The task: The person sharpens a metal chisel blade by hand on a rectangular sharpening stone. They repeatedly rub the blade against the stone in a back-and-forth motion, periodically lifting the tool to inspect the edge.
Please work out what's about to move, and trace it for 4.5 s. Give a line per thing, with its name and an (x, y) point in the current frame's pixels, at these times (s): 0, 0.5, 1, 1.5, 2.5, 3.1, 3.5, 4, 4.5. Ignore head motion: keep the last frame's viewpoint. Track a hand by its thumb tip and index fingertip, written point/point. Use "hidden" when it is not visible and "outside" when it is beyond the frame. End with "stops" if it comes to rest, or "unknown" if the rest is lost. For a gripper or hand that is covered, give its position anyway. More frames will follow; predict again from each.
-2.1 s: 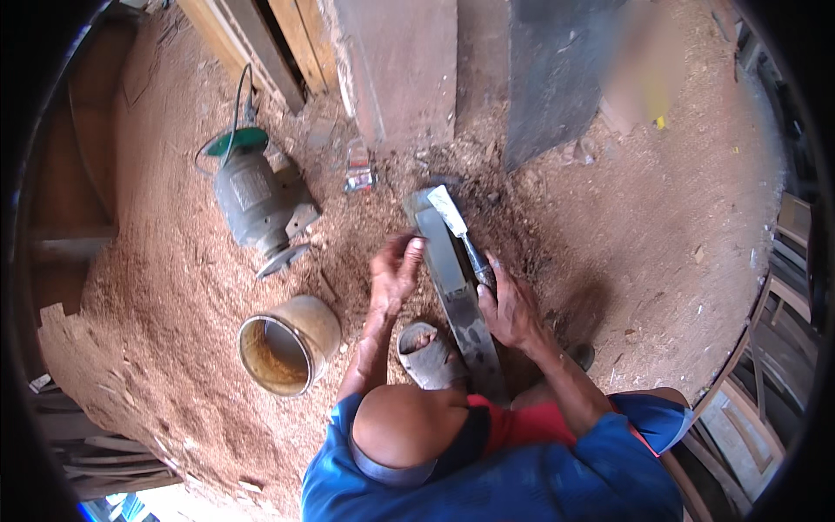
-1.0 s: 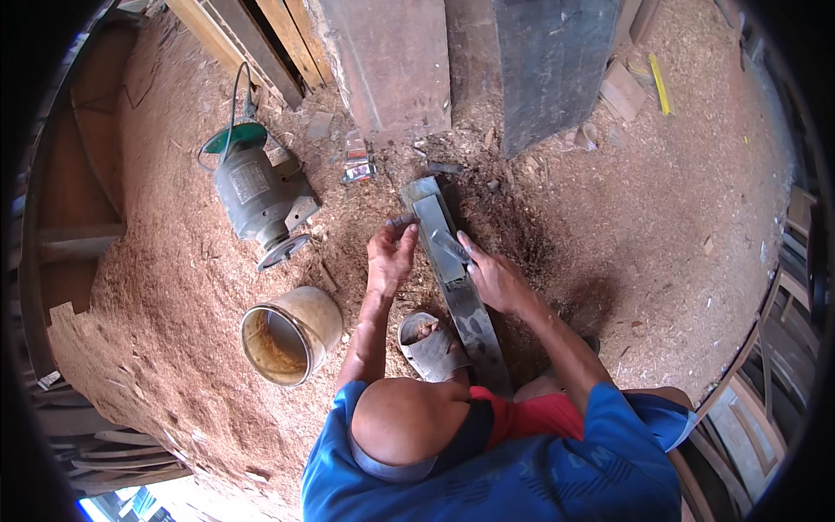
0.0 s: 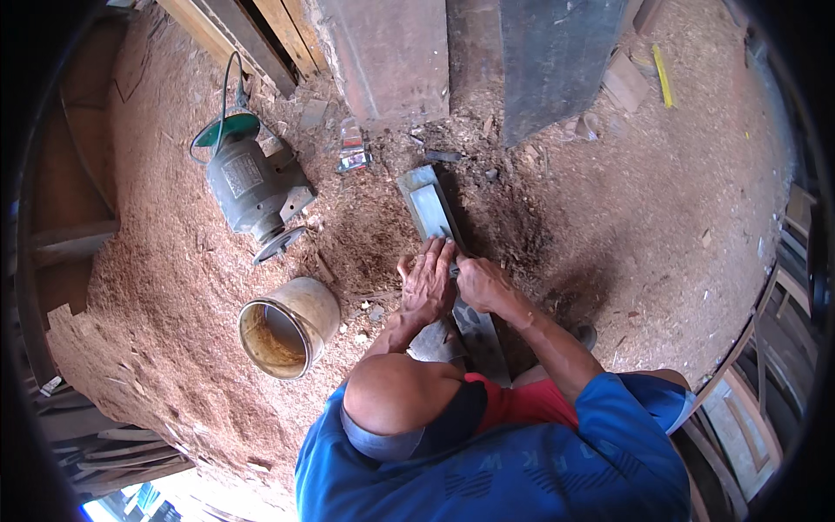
metal chisel with dark handle: (455, 268) (456, 278) (460, 275) (450, 291) (449, 288) (449, 289) (449, 287) (455, 256) (449, 229)
left hand: (445, 278)/(448, 244) (428, 255)/(401, 230) (412, 249)/(419, 237) (429, 253)/(425, 227) (425, 253)/(425, 229) (424, 255)/(420, 226) (422, 249)/(408, 225) (424, 244)/(418, 209) (439, 217)/(435, 189)
right hand: (463, 276)/(463, 259) (462, 288)/(458, 256) (465, 283)/(463, 265) (449, 286)/(440, 293) (450, 286)/(439, 291) (448, 289)/(439, 293) (460, 301)/(451, 263) (457, 267)/(451, 236) (449, 246)/(445, 211)

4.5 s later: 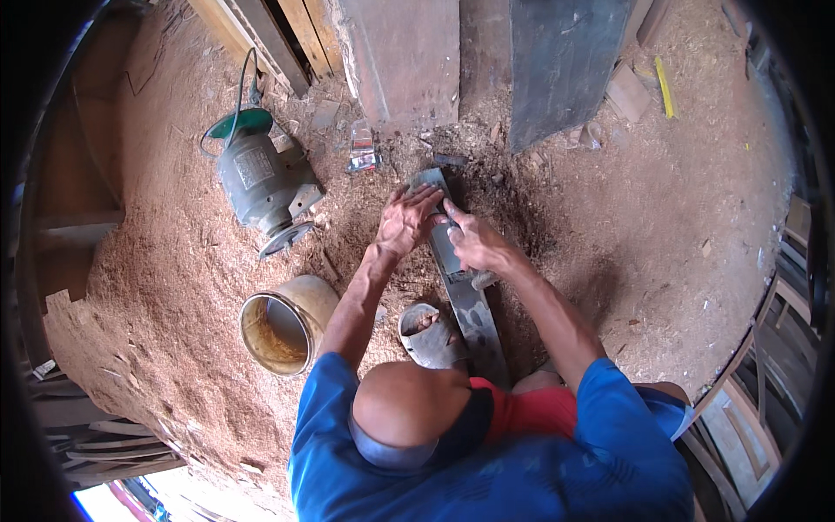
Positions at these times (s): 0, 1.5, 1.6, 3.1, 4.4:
metal chisel with dark handle: (454, 232) (466, 205) (470, 206) (455, 253) (454, 286)
left hand: (445, 220)/(441, 193) (434, 197)/(421, 170) (426, 199)/(410, 175) (448, 264)/(448, 225) (396, 243)/(419, 239)
right hand: (454, 249)/(451, 215) (468, 222)/(473, 198) (474, 226)/(480, 201) (463, 262)/(462, 233) (460, 292)/(458, 276)

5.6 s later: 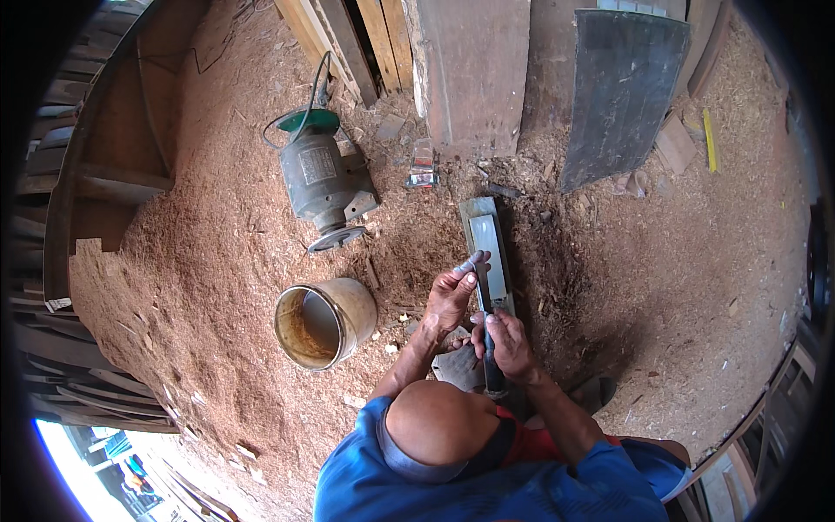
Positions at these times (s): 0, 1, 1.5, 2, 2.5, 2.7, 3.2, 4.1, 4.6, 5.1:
metal chisel with dark handle: (487, 311) (522, 287) (528, 286) (486, 313) (512, 294) (505, 295) (495, 307) (493, 308) (495, 307) (507, 294)
left hand: (474, 278)/(479, 255) (328, 317)/(325, 319) (310, 310)/(311, 310) (505, 258)/(477, 215) (468, 251)/(465, 234) (486, 260)/(474, 247) (469, 268)/(472, 244) (472, 276)/(472, 245) (483, 266)/(468, 230) (471, 258)/(467, 228)
right hand: (490, 315)/(474, 322) (526, 287)/(510, 292) (524, 294)/(522, 295) (490, 328)/(491, 322) (516, 303)/(512, 298) (511, 305)/(507, 302) (498, 316)/(490, 317) (496, 315)/(482, 317) (498, 318)/(491, 297) (505, 297)/(501, 266)

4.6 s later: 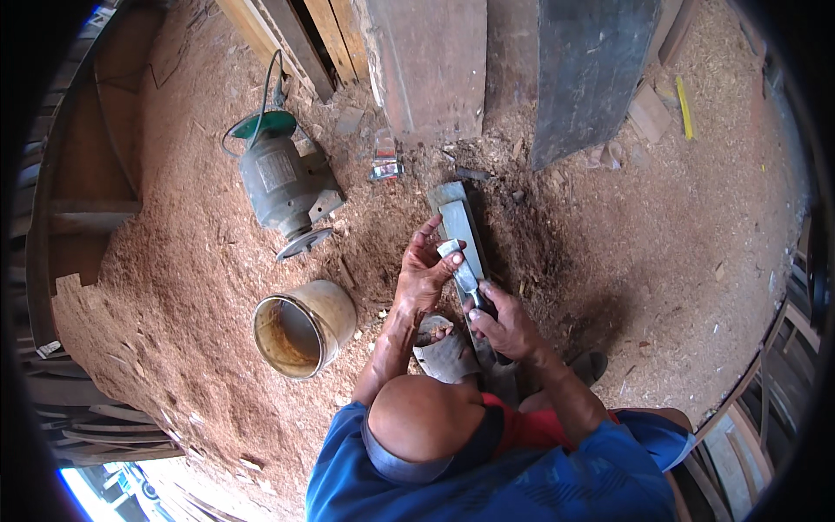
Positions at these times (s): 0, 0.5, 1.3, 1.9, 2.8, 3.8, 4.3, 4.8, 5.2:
metal chisel with dark handle: (475, 296) (486, 281) (477, 320) (469, 250) (470, 263) (469, 252) (474, 289) (467, 299) (468, 300)
left hand: (458, 256)/(440, 219) (446, 247)/(439, 217) (468, 289)/(476, 271) (469, 243)/(467, 215) (468, 253)/(470, 225) (464, 261)/(463, 222) (463, 296)/(465, 262) (440, 262)/(429, 245) (421, 252)/(436, 249)
right hand: (479, 308)/(470, 286) (485, 284)/(478, 252) (483, 310)/(488, 265) (473, 273)/(473, 230) (477, 279)/(482, 232) (479, 268)/(477, 226) (485, 305)/(481, 262) (466, 310)/(470, 271) (468, 310)/(473, 280)

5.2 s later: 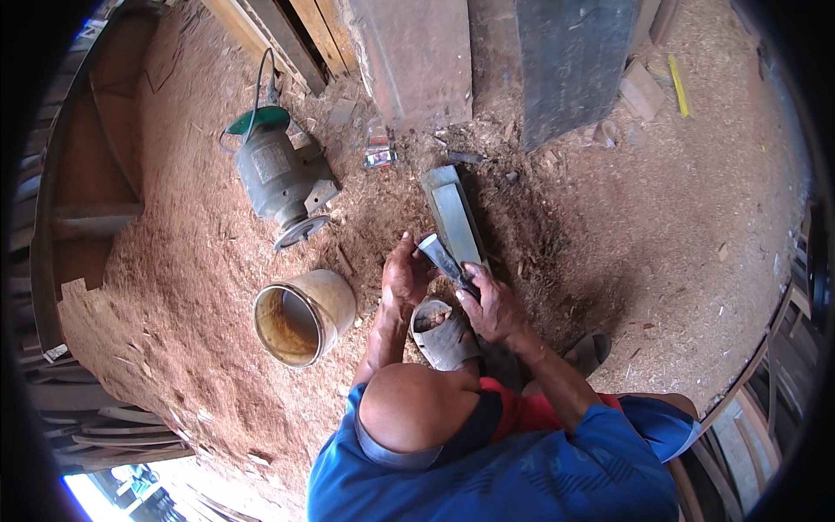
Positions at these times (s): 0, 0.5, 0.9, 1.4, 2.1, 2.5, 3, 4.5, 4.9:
metal chisel with dark handle: (463, 282) (454, 284) (457, 282) (458, 282) (464, 284) (479, 256) (464, 230) (472, 227) (470, 254)
left hand: (414, 236)/(429, 233) (433, 246)/(432, 223) (439, 244)/(440, 224) (438, 245)/(439, 226) (438, 246)/(428, 223) (441, 242)/(434, 213) (459, 225)/(459, 201) (447, 229)/(437, 190) (463, 261)/(464, 222)
right hand: (463, 292)/(466, 262) (453, 292)/(445, 292) (456, 290)/(447, 289) (456, 292)/(449, 291) (471, 295)/(465, 259) (473, 268)/(470, 241) (470, 242)/(471, 205) (476, 237)/(470, 197) (478, 267)/(476, 237)

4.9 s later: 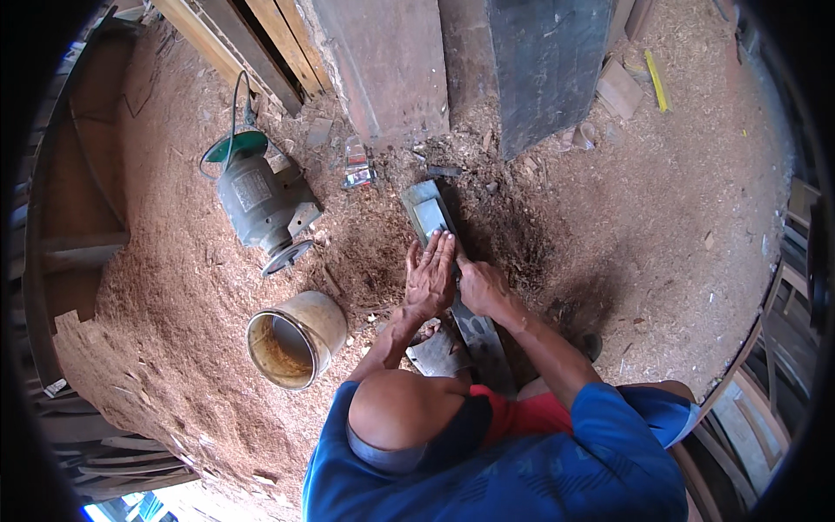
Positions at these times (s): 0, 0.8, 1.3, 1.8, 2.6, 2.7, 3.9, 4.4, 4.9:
metal chisel with dark handle: (457, 265) (453, 295) (453, 293) (448, 294) (450, 295) (449, 296) (452, 300) (460, 289) (454, 297)
left hand: (450, 273)/(448, 235) (422, 264)/(403, 244) (410, 258)/(416, 248) (429, 260)/(427, 237) (428, 260)/(429, 239) (427, 260)/(428, 240) (428, 262)/(421, 233) (416, 248)/(406, 231) (445, 281)/(447, 253)
right hand: (465, 278)/(462, 248) (455, 307)/(454, 270) (455, 305)/(454, 295) (445, 306)/(437, 302) (448, 306)/(440, 302) (447, 306)/(440, 302) (450, 309)/(444, 292) (464, 295)/(455, 261) (459, 294)/(458, 255)

